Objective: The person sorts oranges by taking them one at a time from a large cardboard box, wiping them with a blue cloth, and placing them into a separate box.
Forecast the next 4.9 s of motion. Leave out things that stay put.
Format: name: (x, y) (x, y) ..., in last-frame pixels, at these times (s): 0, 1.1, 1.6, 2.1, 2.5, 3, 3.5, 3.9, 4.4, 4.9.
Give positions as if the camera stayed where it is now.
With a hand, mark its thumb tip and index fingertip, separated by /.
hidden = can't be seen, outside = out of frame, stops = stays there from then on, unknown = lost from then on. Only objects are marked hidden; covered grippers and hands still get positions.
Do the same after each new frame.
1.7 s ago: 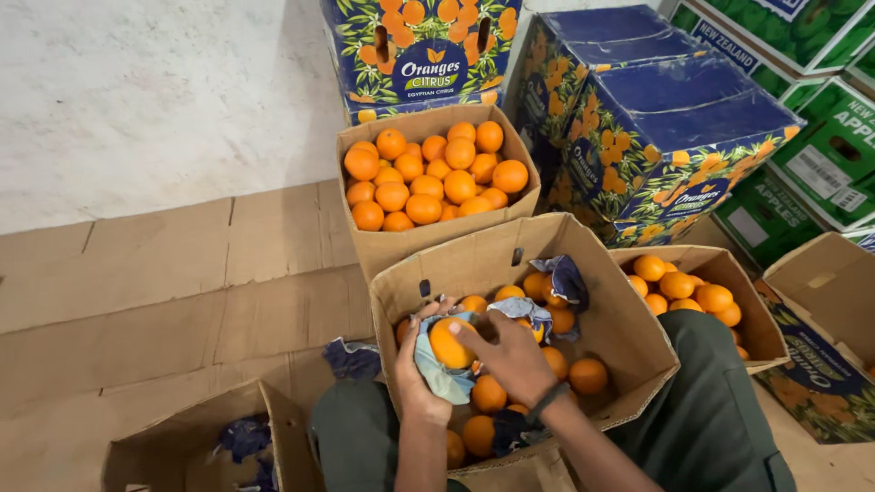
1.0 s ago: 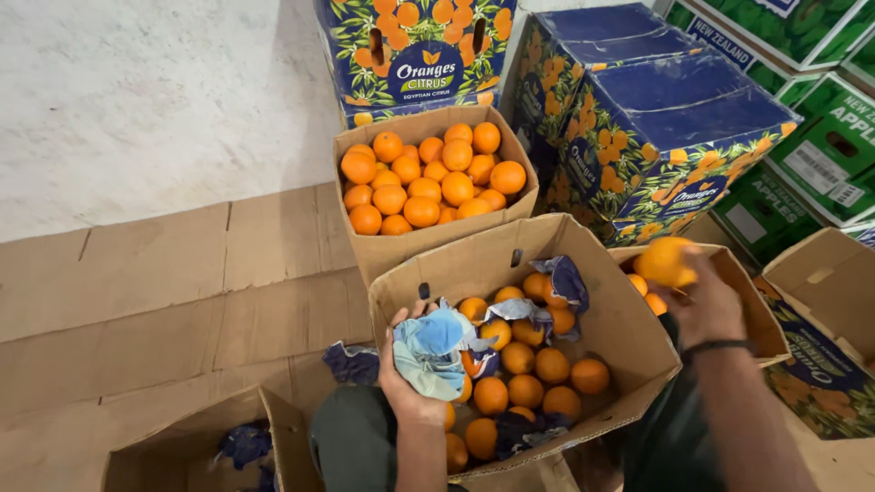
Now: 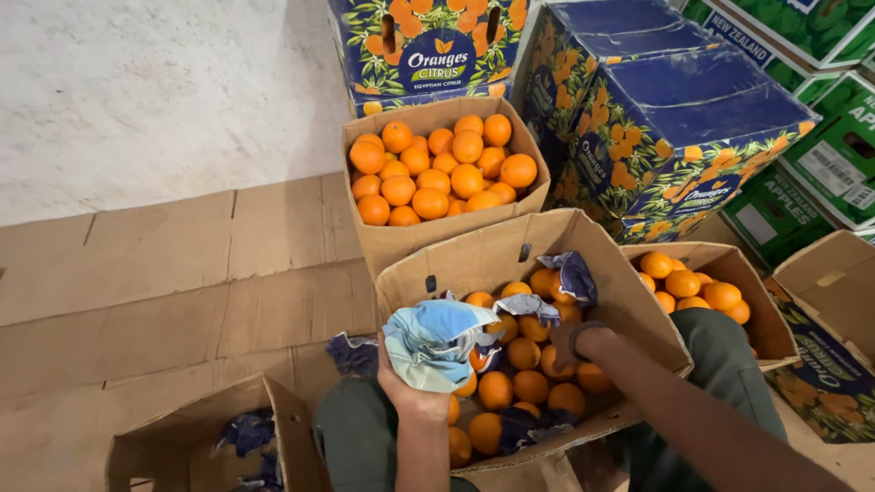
light blue cloth: (435, 344) (445, 340) (441, 336) (435, 339) (450, 344) (438, 374) (433, 377) (423, 362) (454, 370) (446, 383)
orange: hidden hidden (488, 363) (562, 331) (533, 317) (446, 345) (447, 353) (456, 361) (467, 340) (459, 361)
left hand: (382, 334)/(407, 308) (387, 331)/(409, 306) (384, 331)/(404, 310) (382, 334)/(406, 308) (396, 325)/(421, 304) (410, 325)/(426, 318) (404, 320)/(423, 323) (394, 323)/(415, 333) (425, 313)/(459, 311) (419, 319)/(436, 337)
right hand: (557, 372)/(563, 348) (491, 400)/(483, 387) (495, 384)/(483, 351) (576, 314)/(538, 298) (519, 312)/(517, 301) (449, 378)/(438, 324) (457, 386)/(441, 329) (458, 395)/(460, 343) (482, 331)/(482, 324) (462, 375)/(459, 338)

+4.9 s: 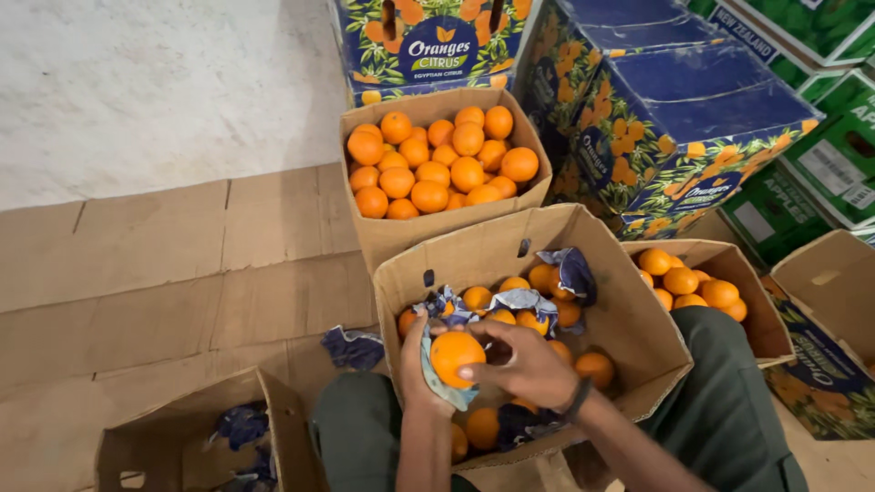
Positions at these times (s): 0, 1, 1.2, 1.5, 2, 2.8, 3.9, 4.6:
light blue cloth: (443, 380) (445, 370) (445, 360) (452, 349) (452, 349) (425, 322) (425, 321) (432, 348)
orange: (457, 358) (475, 376) (494, 364) (703, 235) hidden hidden hidden hidden
yellowish orange: hidden hidden hidden hidden hidden hidden (478, 329) (445, 327)
left hand: (417, 314)/(433, 333) (437, 309)/(445, 339) (416, 309)/(441, 328) (398, 326)/(431, 303) (410, 334)/(438, 310) (379, 326)/(393, 295) (376, 323)/(398, 291) (410, 318)/(432, 299)
right hand: (460, 373)/(457, 335) (480, 396)/(477, 349) (511, 377)/(498, 338) (732, 267)/(656, 236) (568, 286)/(543, 277) (454, 417)/(442, 393) (486, 352)/(484, 314) (446, 362)/(443, 301)

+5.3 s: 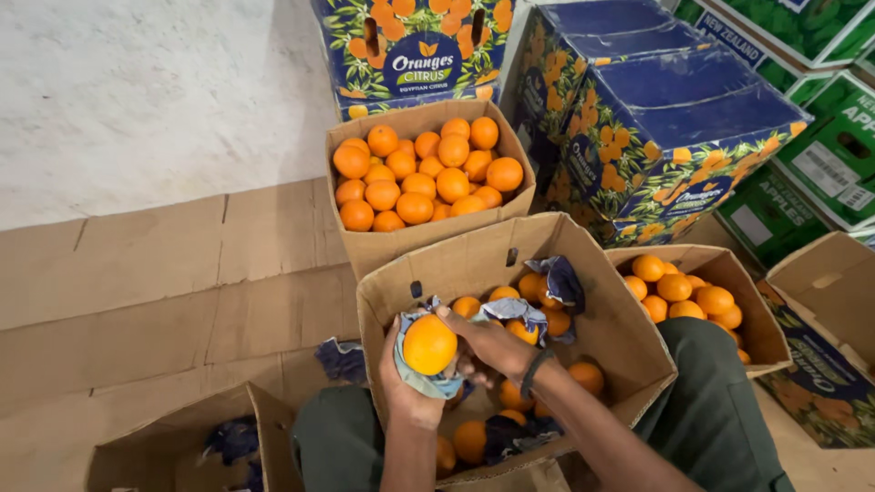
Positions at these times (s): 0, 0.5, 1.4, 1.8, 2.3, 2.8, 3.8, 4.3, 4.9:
light blue cloth: (424, 374) (419, 363) (422, 369) (426, 370) (411, 346) (421, 359) (429, 346) (429, 341) (440, 338)
yellowish orange: (429, 344) (433, 333) (428, 338) (434, 340) (432, 360) (433, 321) (658, 246) (753, 348) hidden
left hand: (396, 320)/(428, 319) (398, 319)/(421, 306) (393, 321)/(417, 311) (397, 319)/(416, 310) (391, 323)/(405, 321) (391, 317)/(415, 305) (379, 333)/(395, 317) (385, 330)/(403, 304) (392, 329)/(411, 304)
right hand: (442, 306)/(457, 366) (421, 363)/(437, 309) (416, 337)/(434, 316) (424, 334)/(449, 326) (435, 362)/(430, 341) (419, 349)/(435, 295) (677, 254)/(630, 252) (529, 340)/(529, 333) (547, 378)/(551, 351)

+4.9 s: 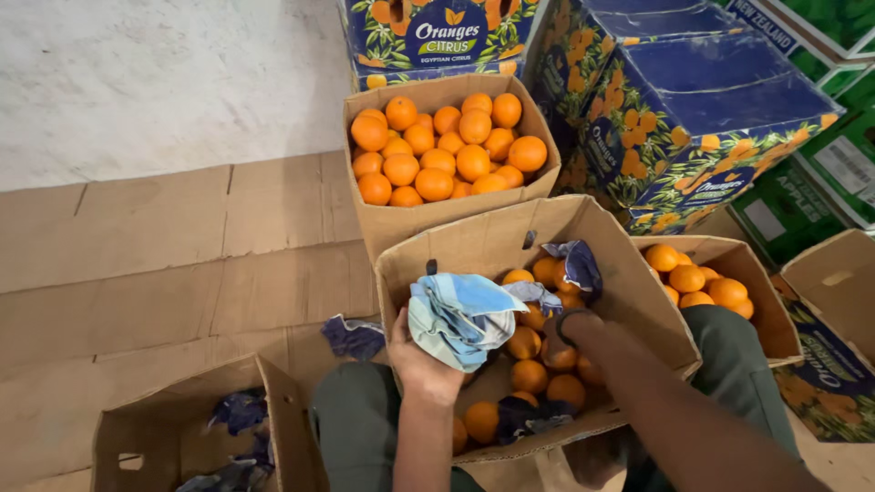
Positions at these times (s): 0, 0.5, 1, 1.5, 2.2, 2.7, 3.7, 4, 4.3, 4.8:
light blue cloth: (458, 320) (456, 320) (449, 327) (445, 349) (464, 352) (443, 349) (438, 345) (456, 356) (454, 359) (451, 365)
orange: (558, 354) (548, 348) (499, 307) (461, 324) (464, 320) (459, 338) (460, 338) (464, 326) (459, 332) (456, 340)
left hand: (409, 309)/(429, 284) (412, 306)/(434, 279) (415, 303)/(449, 276) (420, 302)/(444, 293) (426, 298)/(451, 293) (417, 304)/(438, 296) (417, 305)/(437, 300) (425, 302)/(447, 294) (422, 301)/(441, 296) (414, 309)/(432, 302)
right hand: (558, 364)/(562, 337) (545, 354)/(543, 332) (508, 343)/(492, 268) (470, 359)/(455, 298) (482, 315)/(485, 296) (464, 365)/(464, 311) (469, 361)/(464, 313) (481, 338)/(465, 295) (482, 337)/(460, 302) (479, 338)/(456, 310)

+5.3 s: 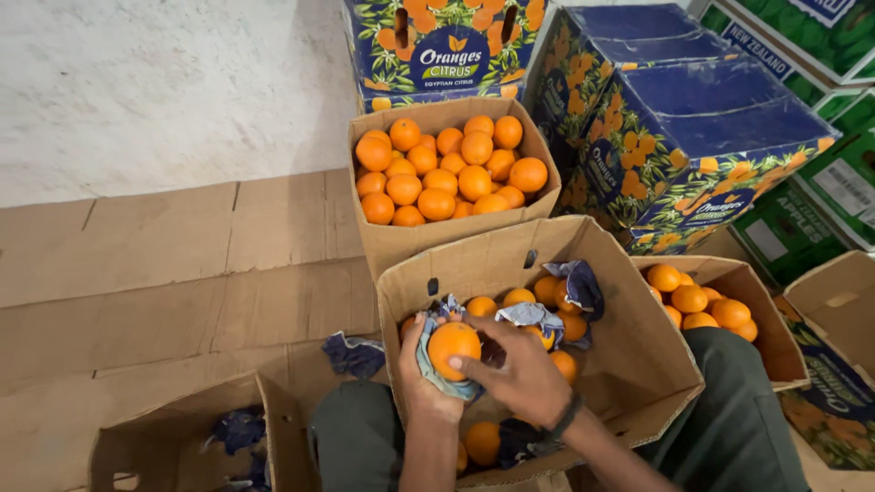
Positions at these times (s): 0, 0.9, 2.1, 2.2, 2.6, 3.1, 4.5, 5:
light blue cloth: (443, 377) (430, 356) (442, 372) (443, 371) (451, 360) (471, 349) (431, 332) (429, 333)
orange: (454, 350) (452, 352) (464, 352) (468, 364) (517, 355) hidden hidden hidden
left hand: (416, 319)/(430, 320) (418, 320)/(433, 316) (422, 313)/(442, 319) (430, 315)/(448, 324) (411, 319)/(455, 323) (433, 325)/(453, 312) (386, 318)/(412, 288) (389, 321)/(408, 290)
right hand: (451, 362)/(459, 318) (446, 378)/(462, 320) (460, 378)/(464, 325) (472, 390)/(466, 336) (534, 373)/(518, 333) (763, 275)/(771, 269) (470, 411)/(470, 384) (493, 339)/(504, 287)

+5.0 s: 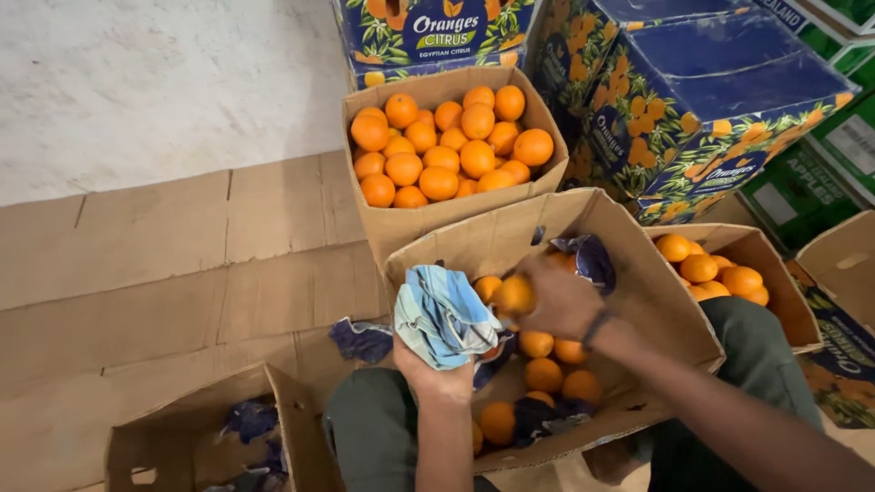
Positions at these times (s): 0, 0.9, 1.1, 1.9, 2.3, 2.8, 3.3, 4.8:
light blue cloth: (443, 317) (448, 343) (449, 344) (440, 334) (436, 349) (430, 354) (451, 338) (442, 343)
orange: (514, 295) (472, 343) (478, 356) (471, 331) (460, 337) (465, 354) (480, 342) (471, 341)
left hand: (401, 307)/(419, 274) (434, 304)/(453, 301) (443, 306)/(461, 306) (427, 306)/(450, 292) (411, 310)/(435, 303) (415, 317)/(434, 319) (440, 312)/(455, 302) (428, 313)/(450, 301)
right hand: (508, 320)/(517, 267) (493, 365)/(473, 317) (504, 376)/(478, 330) (490, 360)/(485, 311) (470, 361)/(460, 316) (481, 358)/(459, 334) (488, 331)/(493, 319) (479, 373)/(463, 318)

